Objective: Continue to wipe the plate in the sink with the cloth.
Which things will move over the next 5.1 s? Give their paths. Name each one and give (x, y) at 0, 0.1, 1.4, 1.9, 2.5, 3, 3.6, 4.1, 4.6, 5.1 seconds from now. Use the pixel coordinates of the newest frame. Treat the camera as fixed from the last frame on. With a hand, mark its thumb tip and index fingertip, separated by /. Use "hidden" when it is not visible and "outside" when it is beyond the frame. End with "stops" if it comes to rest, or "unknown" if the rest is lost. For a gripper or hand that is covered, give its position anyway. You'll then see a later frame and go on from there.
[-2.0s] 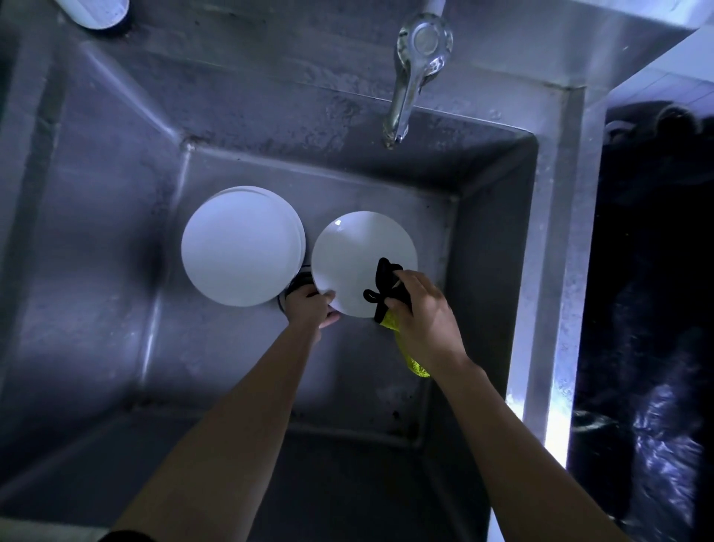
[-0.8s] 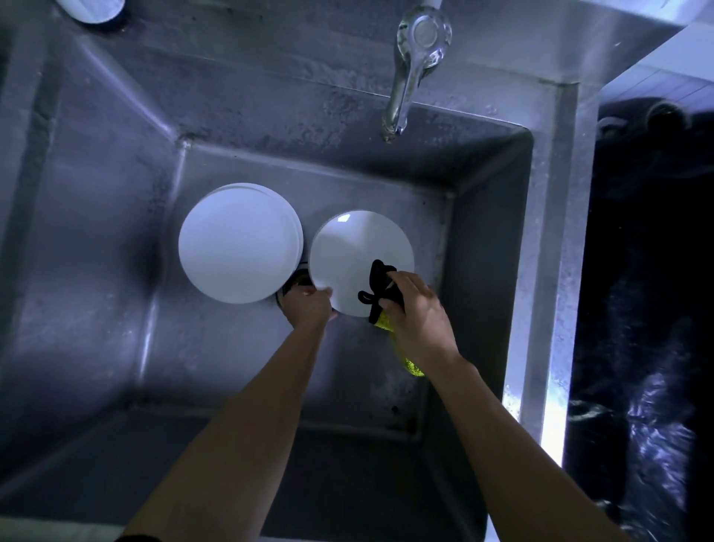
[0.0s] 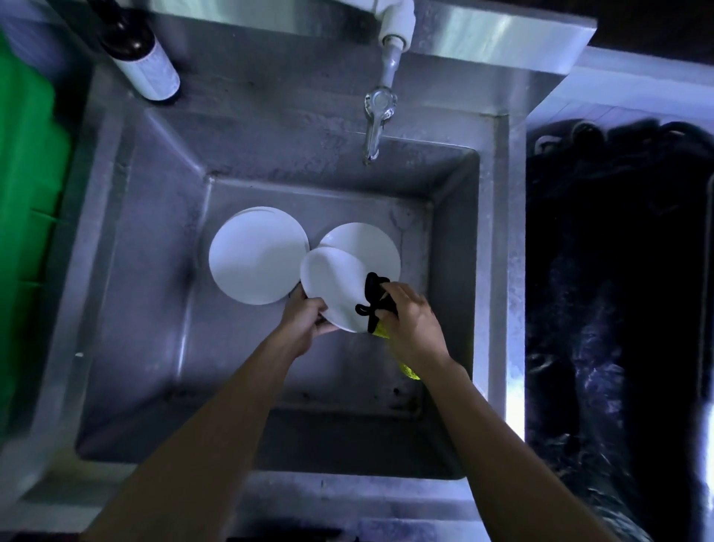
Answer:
black and yellow cloth: (380, 313) (377, 310) (354, 258) (431, 233) (383, 342) (403, 322) (391, 229) (287, 279) (398, 228) (364, 304)
white round plate: (340, 289) (339, 287) (420, 339) (403, 334) (401, 331) (346, 311) (328, 303) (353, 331) (364, 332) (375, 296)
left hand: (327, 308)/(326, 276) (321, 308)/(325, 279) (336, 378)/(358, 322) (340, 410)/(347, 336) (325, 410)/(346, 335) (284, 393)/(284, 334) (253, 370)/(264, 310) (262, 391)/(285, 319) (291, 399)/(306, 341) (309, 375)/(327, 307)
right hand: (383, 311)/(384, 284) (380, 310)/(381, 280) (378, 298)/(345, 228) (425, 271)/(433, 204) (370, 388)/(372, 315) (396, 365)/(399, 292) (373, 271)/(372, 199) (282, 342)/(255, 251) (383, 266)/(395, 196) (346, 352)/(353, 277)

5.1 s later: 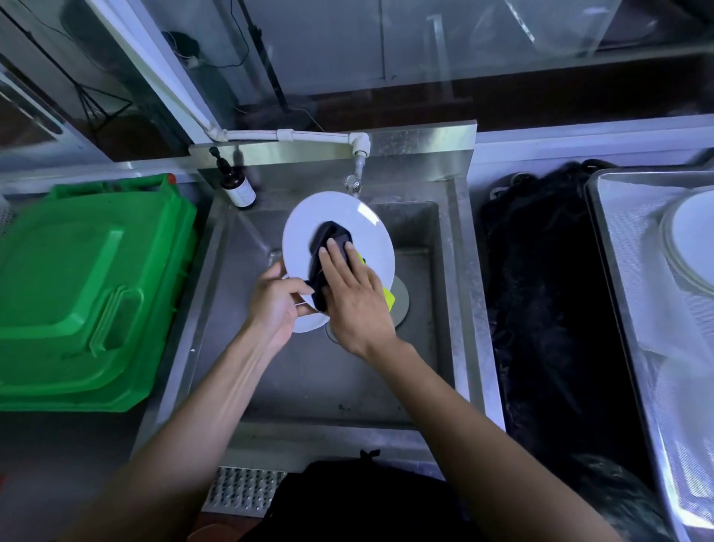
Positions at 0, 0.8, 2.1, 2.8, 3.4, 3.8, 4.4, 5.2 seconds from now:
black and yellow cloth: (338, 265) (371, 274) (378, 258) (376, 260) (363, 275) (327, 279) (333, 273) (367, 250)
white round plate: (338, 254) (327, 255) (329, 276) (330, 262) (304, 261) (305, 263) (304, 256) (324, 275)
left hand: (309, 296)/(316, 261) (297, 305)/(299, 278) (284, 290)/(293, 280) (303, 262)/(321, 268) (289, 265)/(293, 258) (292, 271)/(297, 261) (290, 271)/(295, 259) (305, 300)/(311, 275)
right hand: (332, 294)/(329, 250) (371, 276)/(385, 244) (380, 259)/(379, 248) (394, 272)/(379, 249) (354, 286)/(354, 242) (323, 281)/(320, 248) (334, 288)/(336, 262) (368, 249)/(374, 221)

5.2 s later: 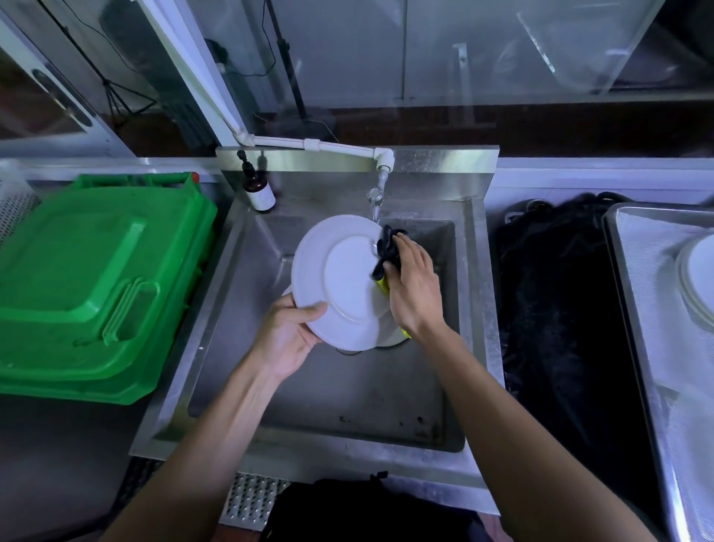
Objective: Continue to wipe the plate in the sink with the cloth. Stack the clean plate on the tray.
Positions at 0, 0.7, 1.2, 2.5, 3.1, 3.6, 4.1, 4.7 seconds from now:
black and yellow cloth: (389, 263) (362, 270) (349, 282) (356, 291) (375, 297) (369, 275) (388, 277) (529, 355)
white round plate: (347, 283) (357, 315) (358, 313) (339, 288) (327, 282) (320, 298) (335, 278) (456, 261)
left hand: (328, 306)/(333, 282) (335, 316)/(347, 297) (334, 323)/(346, 306) (324, 310)/(329, 286) (308, 309)/(316, 284) (307, 310)/(322, 292) (346, 289)/(353, 287) (421, 277)/(477, 272)
right hand: (391, 261)/(398, 234) (346, 285)/(340, 257) (342, 302)/(327, 273) (347, 302)/(360, 271) (380, 284)/(398, 263) (369, 268)/(381, 244) (388, 295)/(394, 263) (528, 344)/(543, 313)

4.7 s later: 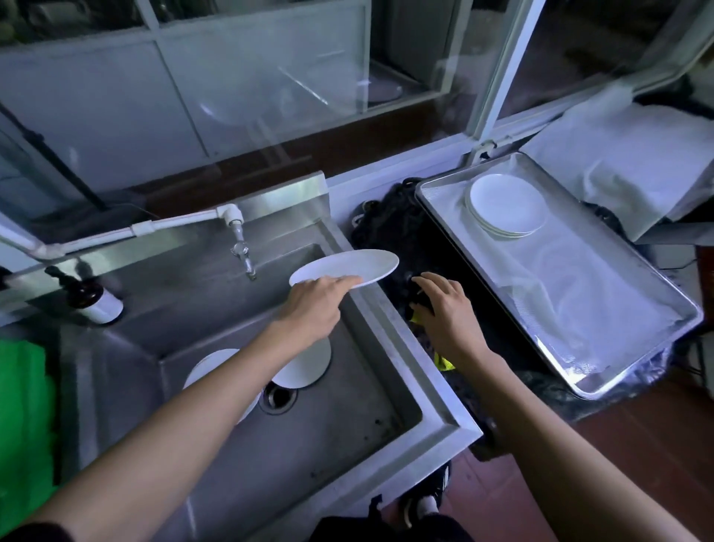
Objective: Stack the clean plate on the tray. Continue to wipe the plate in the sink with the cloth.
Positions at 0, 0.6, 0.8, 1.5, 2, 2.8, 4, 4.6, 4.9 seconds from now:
black and yellow cloth: (425, 312) (542, 275) (559, 271) (555, 252) (553, 252) (504, 244) (304, 337) stops
white round plate: (344, 269) (485, 225) (505, 224) (510, 201) (504, 205) stops
left hand: (320, 298)/(360, 272) (466, 246)/(499, 232) (487, 244)/(520, 229) (489, 231)/(524, 211) (492, 235)/(518, 215) (457, 259)/(454, 247) (268, 372)/(267, 370) (282, 379)/(280, 372) (284, 375)/(287, 376)
right hand: (420, 305)/(417, 277) (543, 274)/(539, 253) (561, 268)/(555, 250) (557, 249)/(553, 234) (555, 252)/(552, 237) (505, 246)/(500, 227) (299, 338)/(294, 320) (301, 342)/(294, 331) (303, 340)/(296, 329)

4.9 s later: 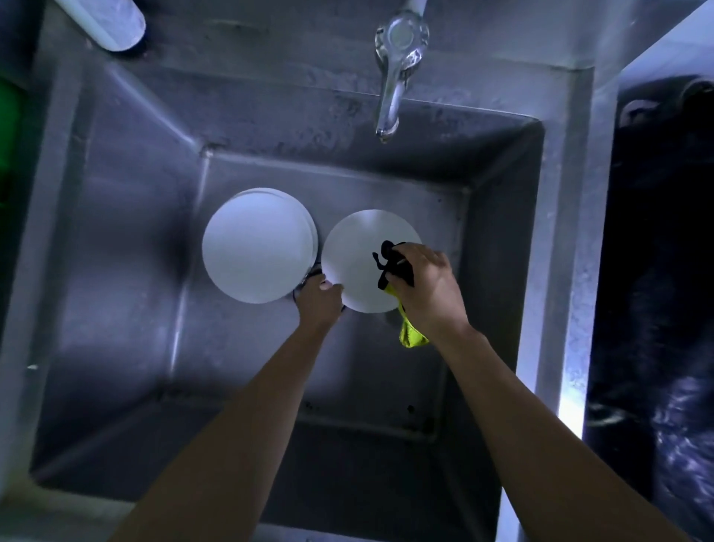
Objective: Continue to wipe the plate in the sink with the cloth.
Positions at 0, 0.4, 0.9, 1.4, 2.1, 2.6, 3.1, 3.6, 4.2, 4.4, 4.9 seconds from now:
black and yellow cloth: (398, 282) (401, 285) (413, 296) (421, 312) (223, 337) (75, 356) (140, 240) (220, 297) (21, 369) (98, 361) (183, 296)
white round plate: (373, 260) (372, 261) (377, 257) (372, 278) (320, 309) (258, 377) (213, 354) (177, 300) (102, 228) (90, 253) (107, 287)
left hand: (341, 288)/(344, 290) (340, 290)/(339, 282) (359, 290)/(357, 274) (350, 317)/(354, 273) (207, 403)/(239, 325) (69, 469)/(115, 400) (5, 474)/(32, 420) outside outside outside outside
right hand: (395, 277)/(395, 249) (398, 281)/(398, 254) (409, 290)/(411, 261) (412, 315)/(417, 274) (244, 377)/(240, 294) (130, 422)/(56, 332) (152, 319)/(159, 206) (208, 375)/(254, 270) (38, 440)/(36, 343) (108, 435)/(133, 345) (174, 357)/(187, 254)

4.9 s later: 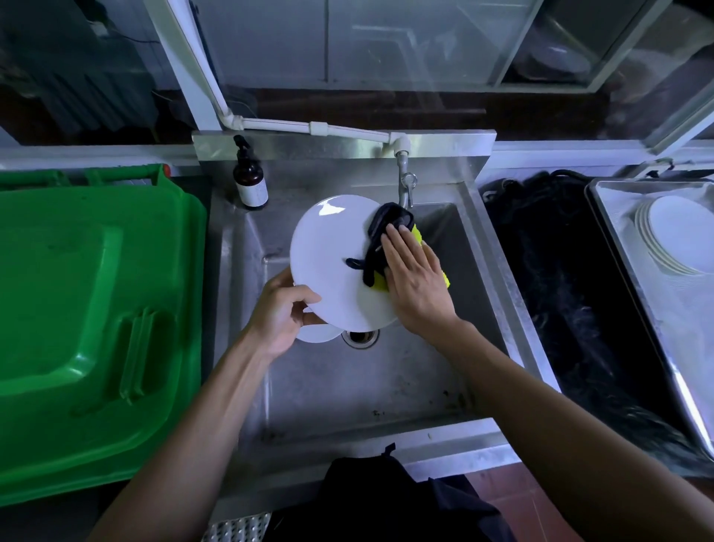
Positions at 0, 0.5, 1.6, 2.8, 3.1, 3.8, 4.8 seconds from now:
black and yellow cloth: (392, 246) (344, 273) (378, 268) (417, 284) (424, 286) (432, 287) (463, 299)
white round plate: (349, 263) (356, 277) (367, 267) (365, 274) (369, 285) (380, 297) (414, 289)
left hand: (317, 301)/(329, 270) (321, 313)/(332, 279) (346, 305)/(348, 277) (327, 306)/(338, 286) (328, 305)/(339, 284) (343, 299)/(358, 295) (395, 284)/(395, 284)
right hand: (391, 267)/(389, 235) (357, 301)/(334, 261) (380, 294)/(381, 253) (413, 271)/(419, 251) (416, 274)/(423, 252) (419, 277)/(429, 264) (473, 310)/(468, 287)

